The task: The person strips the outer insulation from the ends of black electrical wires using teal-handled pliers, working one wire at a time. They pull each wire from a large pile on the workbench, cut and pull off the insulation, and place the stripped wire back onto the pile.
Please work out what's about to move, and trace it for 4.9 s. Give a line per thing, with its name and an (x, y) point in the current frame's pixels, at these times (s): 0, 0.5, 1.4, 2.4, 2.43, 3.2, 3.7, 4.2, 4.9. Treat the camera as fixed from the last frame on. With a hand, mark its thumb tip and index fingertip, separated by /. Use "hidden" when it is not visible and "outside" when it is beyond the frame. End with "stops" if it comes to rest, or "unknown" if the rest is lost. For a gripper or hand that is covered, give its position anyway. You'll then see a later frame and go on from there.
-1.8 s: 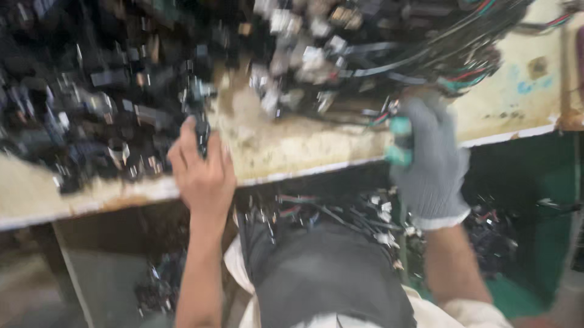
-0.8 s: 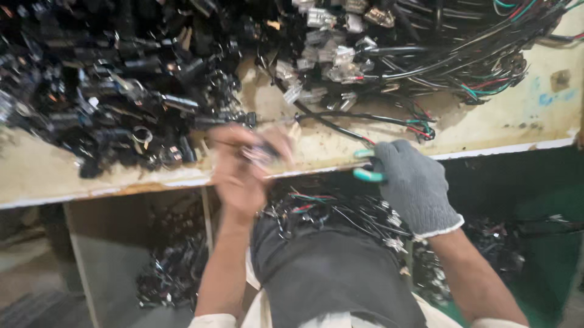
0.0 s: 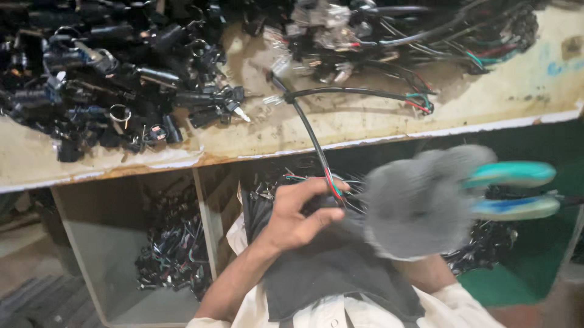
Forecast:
teal-handled pliers: (488, 191) (341, 98) (388, 137) (452, 168) (482, 169) (363, 133) (409, 98) (418, 170) (484, 197)
black cable with colored leads: (356, 91) (356, 91) (340, 96) (289, 121) (289, 123) hidden hidden hidden hidden
black cable with colored leads: hidden hidden (308, 102) (308, 102) (308, 102) (314, 92) (324, 94) (275, 135) (286, 154)
black ignition lock with keys: (319, 203) (316, 224) hidden hidden hidden hidden hidden hidden hidden
black ignition lock with keys: hidden hidden hidden hidden hidden (190, 125) (308, 169) (315, 189) (326, 209)
left hand: (336, 211)/(335, 186) (331, 216)/(340, 182) (214, 124)/(185, 113) (331, 192)/(331, 171) (332, 195)/(331, 174) (209, 141)/(183, 116) (320, 183)/(321, 159) (334, 197)/(331, 177) (342, 225)/(335, 194)
right hand: (401, 191)/(395, 186) (373, 90)/(370, 91) (393, 135)/(407, 96) (369, 178)/(369, 172) (376, 179)/(376, 177) (359, 138)/(360, 124) (370, 129)/(376, 113) (352, 175)/(356, 181) (425, 179)/(407, 187)

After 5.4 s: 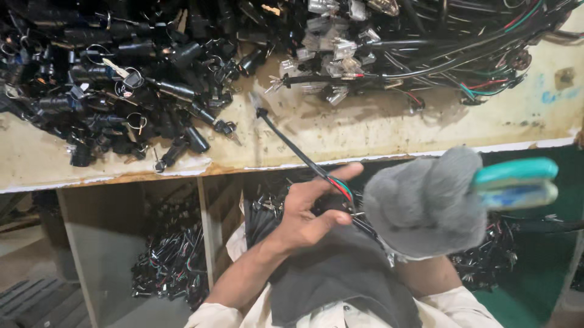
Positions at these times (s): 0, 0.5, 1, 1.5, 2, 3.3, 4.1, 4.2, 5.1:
teal-handled pliers: (493, 187) (398, 108) (370, 151) (342, 232) (453, 197) (364, 156) (377, 162) (374, 149) (361, 186)
black cable with colored leads: hidden hidden (310, 115) (321, 146) (286, 159) hidden hidden hidden hidden
black cable with colored leads: hidden hidden hidden hidden hidden hidden (309, 105) (307, 100) (271, 168)
black ignition lock with keys: hidden hidden (245, 129) (317, 197) (319, 206) hidden hidden hidden hidden
black ignition lock with keys: hidden hidden hidden hidden hidden hidden (292, 192) (288, 189) (319, 198)
left hand: (347, 222)/(347, 179) (299, 174)/(293, 142) (253, 143)/(248, 115) (336, 197)/(346, 176) (333, 216)/(334, 196) (255, 65)/(259, 38) (309, 192)/(309, 185) (297, 182)/(301, 183) (333, 202)/(332, 187)
right hand: (418, 186)/(400, 189) (371, 111)/(401, 110) (379, 153)/(387, 124) (346, 216)/(346, 201) (382, 194)/(387, 190) (372, 154)/(371, 125) (375, 174)/(367, 137) (391, 166)/(374, 138) (340, 206)/(342, 190)

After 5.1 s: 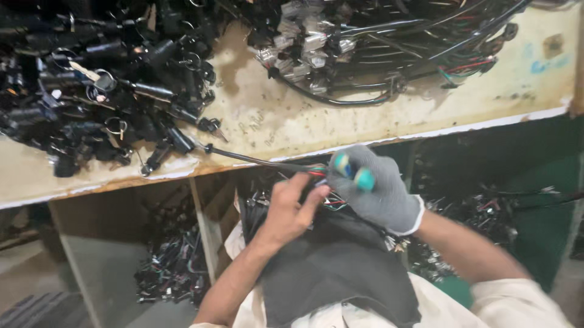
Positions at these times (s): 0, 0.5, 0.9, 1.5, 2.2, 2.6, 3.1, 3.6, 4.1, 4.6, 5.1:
teal-handled pliers: (352, 173) (416, 130) (378, 125) (406, 104) (381, 191) (449, 174) (486, 49) (388, 139) (390, 128) (395, 231) (364, 208)
black cable with colored leads: (260, 162) (282, 194) hidden hidden hidden hidden hidden hidden hidden hidden hidden
black cable with colored leads: hidden hidden (313, 112) (331, 100) (294, 131) (282, 151) hidden hidden hidden hidden hidden
black cable with colored leads: hidden hidden hidden hidden hidden hidden hidden (349, 110) (333, 114) (305, 146) (265, 161)
black ignition lock with keys: hidden hidden hidden (266, 160) (321, 194) (315, 208) hidden hidden hidden hidden hidden
black ignition lock with keys: hidden hidden hidden hidden hidden hidden hidden (243, 115) (213, 120) (318, 193) (304, 200)
left hand: (326, 192)/(324, 177) (331, 229)/(338, 182) (219, 96)/(183, 63) (284, 171)/(270, 139) (335, 202)/(340, 181) (335, 220)/(333, 190) (263, 190)/(256, 158) (252, 135)/(241, 106) (216, 129)/(218, 104) (314, 189)/(328, 177) (317, 201)/(316, 181)
right hand: (332, 195)/(334, 179) (375, 141)/(379, 111) (389, 136)/(372, 117) (372, 128)/(378, 113) (348, 184)/(354, 178) (400, 173)/(399, 178) (521, 58)/(515, 47) (381, 129)/(391, 100) (395, 129)/(398, 108) (346, 198)/(347, 188) (370, 186)/(363, 186)

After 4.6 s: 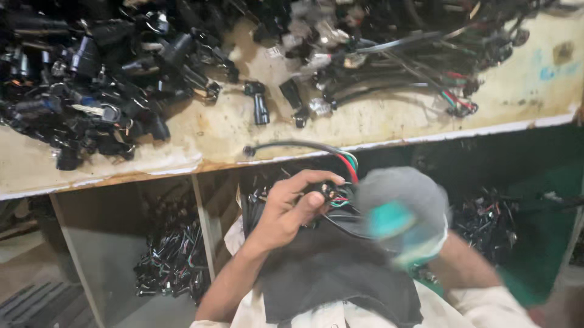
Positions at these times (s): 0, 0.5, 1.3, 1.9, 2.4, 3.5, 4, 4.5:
teal-handled pliers: (397, 232) (367, 209) (435, 140) (491, 154) (410, 144) (505, 195) (374, 70) (447, 135)
black cable with colored leads: (310, 145) (270, 159) hidden hidden hidden hidden hidden hidden
black cable with colored leads: hidden hidden (439, 76) (439, 76) (378, 70) (336, 103) (344, 142) (357, 212)
black ignition lock with keys: (321, 192) (307, 199) hidden hidden hidden hidden hidden hidden
black ignition lock with keys: (292, 95) (292, 95) (292, 95) (286, 93) (318, 174) (327, 198) (359, 266) hidden
left hand: (318, 188)/(332, 177) (320, 200)/(320, 181) (311, 217)/(319, 179) (269, 111)/(279, 85) (336, 193)/(330, 169) (344, 203)/(345, 182) (365, 257)/(381, 215) (263, 120)/(241, 93)
right hand: (349, 198)/(350, 188) (373, 187)/(366, 187) (419, 136)/(433, 119) (448, 138)/(465, 127) (415, 149)/(408, 127) (407, 182)/(415, 180) (341, 95)/(348, 81) (434, 132)/(451, 118)

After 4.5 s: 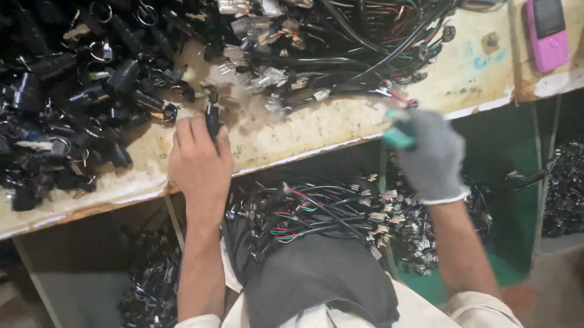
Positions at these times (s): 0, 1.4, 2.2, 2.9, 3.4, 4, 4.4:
teal-handled pliers: (401, 130) (384, 132) (357, 140) (394, 123) (333, 197) (348, 168) (335, 189)
black cable with colored leads: (347, 93) (262, 170) hidden hidden hidden hidden hidden
black cable with colored leads: hidden (290, 109) (303, 113) (320, 104) (249, 147) (261, 137) (255, 149)
black ignition lock with keys: (213, 118) (300, 216) hidden hidden hidden hidden hidden
black ignition lock with keys: hidden hidden hidden (230, 173) (290, 205) (299, 194) (298, 201)
left hand: (226, 136)/(199, 112) (318, 219)/(312, 188) (135, 107)/(132, 94) (251, 175)/(230, 156) (307, 205)/(303, 189) (316, 201)/(309, 177) (310, 203)/(302, 178)
right hand: (390, 129)/(402, 114) (357, 178)/(353, 163) (357, 142)/(360, 123) (371, 138)/(374, 114) (312, 209)/(307, 194) (320, 182)/(323, 169) (325, 181)/(328, 165)

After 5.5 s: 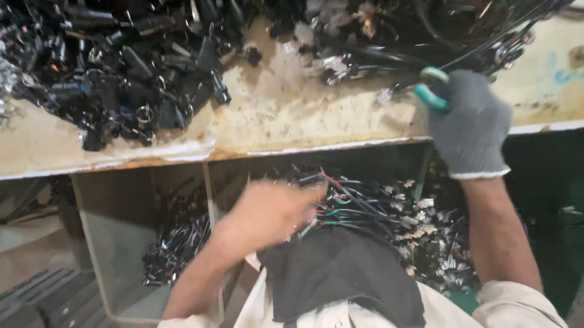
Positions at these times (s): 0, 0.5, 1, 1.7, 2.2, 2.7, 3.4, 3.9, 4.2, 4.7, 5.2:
teal-handled pliers: (436, 90) (382, 140) (376, 203) (561, 220) (391, 85) (430, 127) (455, 100) (351, 221) (455, 190) (390, 139) (332, 102)
black cable with colored leads: hidden (344, 69) (346, 90) (331, 115) (341, 149) hidden hidden hidden hidden hidden hidden
black cable with colored leads: hidden hidden hidden hidden hidden (390, 87) (390, 92) (262, 139) (288, 181) hidden hidden
black ignition lock with keys: hidden (272, 121) (334, 186) (332, 202) (361, 248) hidden hidden hidden hidden hidden hidden
black ignition lock with keys: hidden hidden hidden hidden hidden hidden (273, 81) (318, 193) (318, 190) hidden hidden
left hand: (301, 211)/(309, 187) (272, 130)/(274, 104) (343, 190)/(350, 170) (340, 212)/(346, 187) (358, 252)/(373, 205) (245, 68)/(248, 45) (283, 94)/(269, 69) (329, 186)/(344, 173) (330, 191)/(337, 178) (314, 213)/(327, 182) (221, 114)/(200, 107)
right hand: (421, 101)/(437, 98) (393, 141)/(396, 126) (367, 181)/(369, 172) (436, 208)/(437, 210) (372, 108)/(383, 101) (432, 122)/(450, 126) (442, 112)/(449, 114) (359, 181)/(355, 182) (361, 187)/(376, 178) (389, 133)/(391, 116) (347, 107)/(346, 88)

